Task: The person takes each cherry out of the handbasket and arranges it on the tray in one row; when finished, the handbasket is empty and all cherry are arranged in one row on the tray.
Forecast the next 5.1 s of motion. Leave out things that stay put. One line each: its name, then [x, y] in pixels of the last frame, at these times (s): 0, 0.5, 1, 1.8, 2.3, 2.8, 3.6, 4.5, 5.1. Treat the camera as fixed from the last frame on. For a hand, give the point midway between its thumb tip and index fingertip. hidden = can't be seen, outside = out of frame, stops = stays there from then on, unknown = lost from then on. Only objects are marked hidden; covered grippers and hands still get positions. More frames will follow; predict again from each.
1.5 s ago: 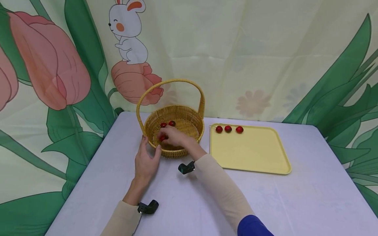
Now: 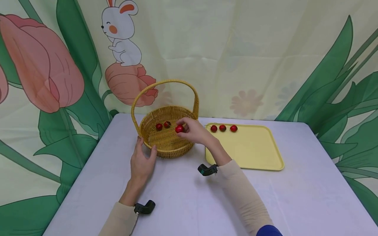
red cherry: [179, 129] [195, 125] [216, 121] [239, 125] [244, 129] [244, 129] [242, 129] hidden hidden
right hand: [179, 130] [195, 126] [217, 121] [241, 124] [246, 128] [246, 128] [247, 126] [238, 120] [225, 118]

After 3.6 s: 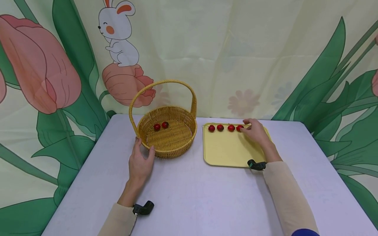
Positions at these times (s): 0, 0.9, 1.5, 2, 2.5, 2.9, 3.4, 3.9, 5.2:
right hand: [244, 125] [236, 119] [222, 117] [209, 116] [197, 115] [187, 116] [181, 118] [174, 121] [166, 123]

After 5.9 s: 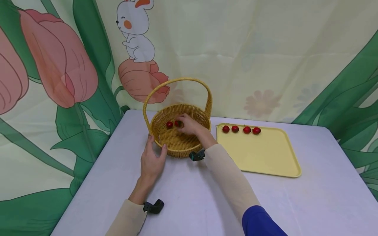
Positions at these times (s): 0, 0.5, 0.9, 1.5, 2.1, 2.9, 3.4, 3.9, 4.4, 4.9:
red cherry: [178, 123] [178, 124] [179, 127] [179, 129] [181, 128] [186, 126] [195, 125] [211, 123] [226, 123] [241, 123]
right hand: [177, 125] [178, 128] [179, 129] [179, 130] [181, 128] [187, 127] [197, 127] [212, 124] [227, 124] [243, 123]

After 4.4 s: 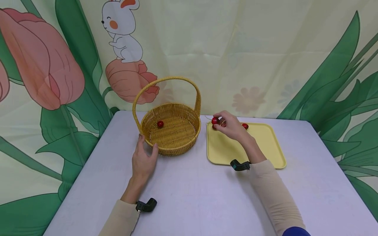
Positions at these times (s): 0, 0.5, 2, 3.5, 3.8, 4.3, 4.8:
red cherry: [215, 121] [229, 119] [256, 126] [251, 127] stops
right hand: [216, 121] [231, 120] [258, 127] [256, 120] [251, 118] [243, 115] [235, 115]

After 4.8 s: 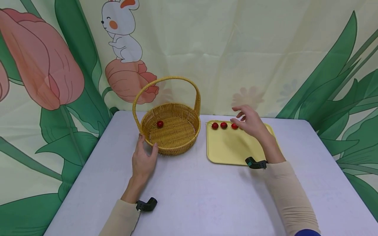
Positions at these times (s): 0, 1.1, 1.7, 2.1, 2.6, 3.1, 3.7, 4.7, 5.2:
red cherry: [160, 124] [160, 124] [160, 124] [160, 124] [160, 124] [160, 124] hidden [167, 123] [195, 117]
right hand: [234, 114] [211, 120] [197, 122] [187, 122] [175, 121] [165, 121] [159, 127] [167, 124] [195, 118]

